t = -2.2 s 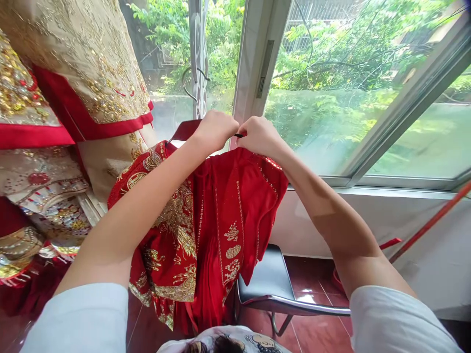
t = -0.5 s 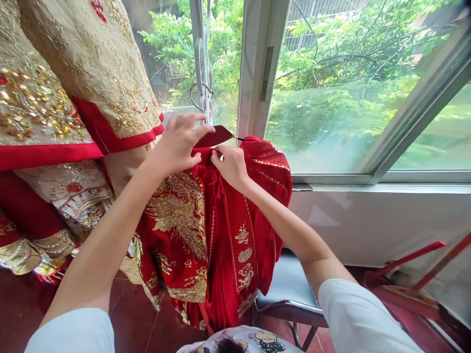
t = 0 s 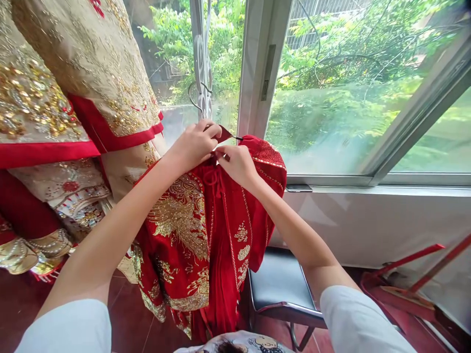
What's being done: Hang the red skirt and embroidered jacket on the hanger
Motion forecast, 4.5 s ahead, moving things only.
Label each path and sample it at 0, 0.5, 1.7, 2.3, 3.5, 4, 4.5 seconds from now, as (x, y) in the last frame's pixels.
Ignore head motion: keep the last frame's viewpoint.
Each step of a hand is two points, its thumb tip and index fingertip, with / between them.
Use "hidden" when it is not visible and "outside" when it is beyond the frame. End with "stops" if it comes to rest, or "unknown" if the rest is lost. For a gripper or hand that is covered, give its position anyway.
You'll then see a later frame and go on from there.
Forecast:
red jacket with gold embroidery: (175, 227) (175, 227) (175, 227) (179, 215) (176, 211) (188, 202) (189, 200)
red skirt with gold trim: (228, 235) (232, 235) (233, 222) stops
dark wooden hanger: (219, 132) (220, 133) (200, 137) (197, 139) (198, 137) (194, 134) (198, 136)
left hand: (212, 150)/(217, 150) (215, 139)/(219, 141) (227, 133)/(230, 133) (223, 131)/(227, 132) (234, 120)/(228, 119) (242, 137)/(236, 133) (235, 129)/(233, 122)
right hand: (221, 154)/(216, 159) (221, 156)/(224, 157) (238, 137)/(233, 139) (242, 154)/(239, 150) (235, 143)/(238, 143) (284, 113)/(281, 110) (297, 115)/(303, 118)

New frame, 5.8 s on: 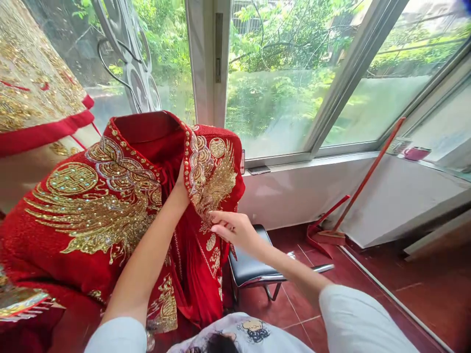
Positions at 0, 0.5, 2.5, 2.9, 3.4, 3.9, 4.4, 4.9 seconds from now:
red jacket with gold embroidery: (147, 201) (151, 210) (160, 210) (164, 213) (173, 200) (174, 209) (182, 203) (183, 198)
right hand: (220, 218)/(216, 215) (225, 217)/(229, 226) (197, 125)/(199, 134) (203, 156)/(213, 134) (199, 231)/(202, 226) (167, 240)/(184, 248) (201, 239)/(205, 245) (197, 271)/(221, 270)

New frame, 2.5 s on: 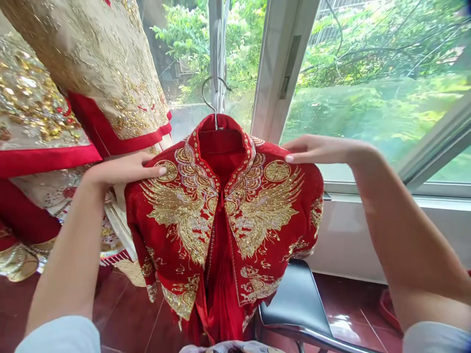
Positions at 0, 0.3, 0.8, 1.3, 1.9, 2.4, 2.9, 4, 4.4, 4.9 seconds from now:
red jacket with gold embroidery: (219, 211) (222, 215) (221, 203) (222, 212) (227, 208) (233, 205) (221, 200) (218, 197) stops
left hand: (174, 170)/(170, 171) (182, 174)/(158, 159) (197, 253)/(195, 251) (221, 238)/(226, 244) (202, 286)/(197, 283) (206, 330)/(206, 351) unknown
right hand: (270, 138)/(267, 146) (267, 168)/(282, 147) (242, 241)/(245, 237) (213, 240)/(227, 253) (243, 250)/(246, 257) (241, 281)/(266, 292) (220, 245)/(222, 256) (255, 303)/(251, 294) (227, 310)/(229, 287) (231, 313)/(232, 293)

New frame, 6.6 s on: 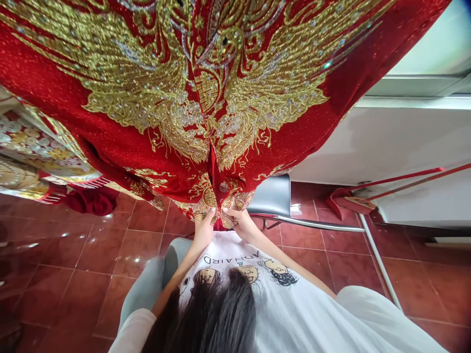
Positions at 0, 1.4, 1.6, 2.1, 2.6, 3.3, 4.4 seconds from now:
red jacket with gold embroidery: (208, 100) (206, 99) (204, 97) (202, 98) (199, 100) (203, 99) (202, 111)
right hand: (223, 211)/(225, 199) (232, 207)/(232, 208) (225, 212)/(229, 219) (217, 208)/(222, 214) (213, 205)/(217, 208) (214, 201)/(219, 204) (185, 116)/(188, 135)

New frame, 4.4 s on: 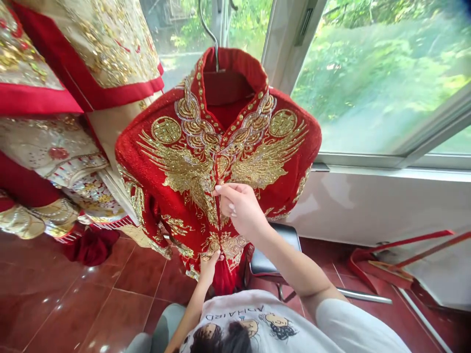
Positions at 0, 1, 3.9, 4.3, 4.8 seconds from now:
red jacket with gold embroidery: (219, 176) (222, 179) (221, 183) (225, 186) (221, 192)
left hand: (220, 250)/(219, 252) (220, 254)/(221, 256) (142, 123)/(156, 149) (131, 138)/(155, 153) (184, 153)/(179, 141)
right hand: (215, 186)/(214, 195) (221, 194)/(227, 207) unknown

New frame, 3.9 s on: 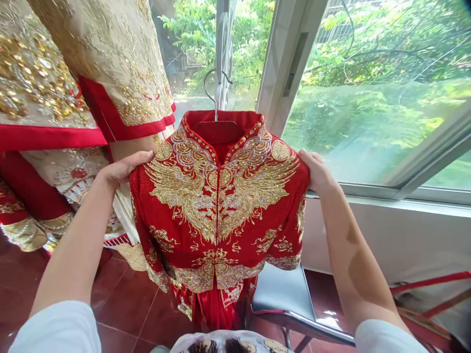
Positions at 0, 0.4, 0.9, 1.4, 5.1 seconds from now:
red jacket with gold embroidery: (219, 206) (223, 212) (218, 221) (220, 208) (299, 321)
left hand: (156, 153)/(164, 172) (145, 163)/(162, 175) (187, 179)/(184, 169) (190, 181)/(183, 165) (214, 263)/(210, 269)

